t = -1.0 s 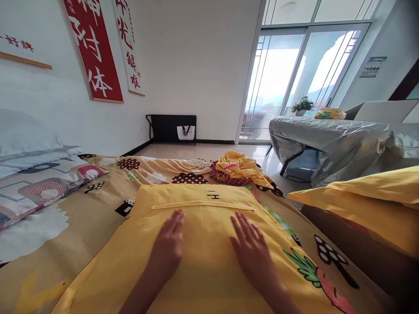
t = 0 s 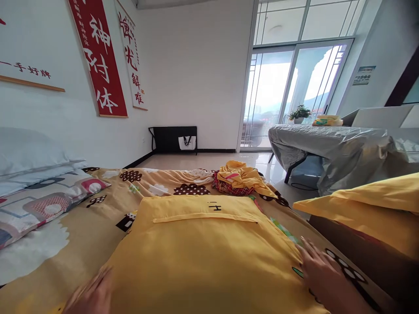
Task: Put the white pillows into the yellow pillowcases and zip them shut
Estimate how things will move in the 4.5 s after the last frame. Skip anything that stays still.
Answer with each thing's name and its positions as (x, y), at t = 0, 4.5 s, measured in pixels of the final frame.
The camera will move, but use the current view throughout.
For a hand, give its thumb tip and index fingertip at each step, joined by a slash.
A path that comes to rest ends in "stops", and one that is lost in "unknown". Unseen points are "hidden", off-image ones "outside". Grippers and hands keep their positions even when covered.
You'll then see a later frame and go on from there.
pillow in yellow rabbit-print case: (200, 257) (215, 250)
left hand: (121, 273)/(134, 252) (175, 244)/(189, 229)
right hand: (294, 256)/(284, 237) (263, 247)/(257, 231)

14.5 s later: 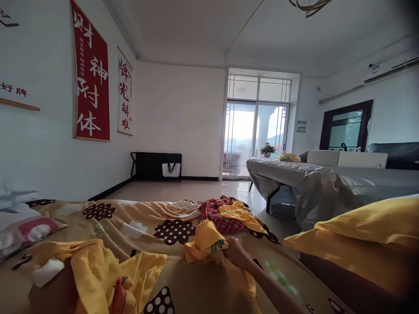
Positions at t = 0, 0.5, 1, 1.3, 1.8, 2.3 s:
yellow zippered pillowcase: hidden hidden (122, 291) (144, 285) (198, 291) (207, 290)
crumpled yellow printed pillowcase: (208, 244) (222, 174) (231, 212) stops
right hand: (223, 249)/(225, 254) (233, 176)/(232, 171) (198, 253)/(195, 244) (170, 307)/(167, 303) (241, 255)/(240, 252) (256, 256)/(243, 241)

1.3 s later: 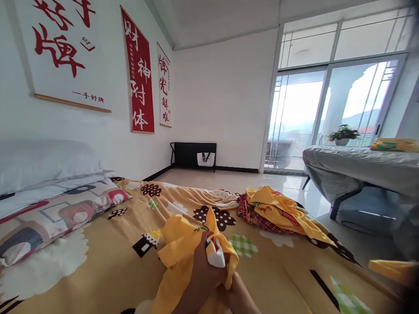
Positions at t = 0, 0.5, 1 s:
yellow zippered pillowcase: (190, 257) (242, 281) (253, 285)
left hand: (228, 253)/(218, 239) (205, 238)/(199, 243) (210, 244)/(209, 253)
right hand: (213, 284)/(210, 279) (297, 263)/(294, 258) (322, 271)/(302, 248)

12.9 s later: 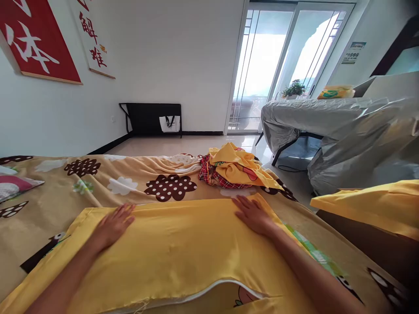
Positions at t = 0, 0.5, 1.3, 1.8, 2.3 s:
yellow zippered pillowcase: (180, 253) (183, 247) (182, 247) (189, 243) (192, 253)
right hand: (235, 211)/(232, 199) (260, 197)/(262, 197) (193, 217)/(191, 213) (190, 207)/(186, 206) (223, 247)/(214, 226)

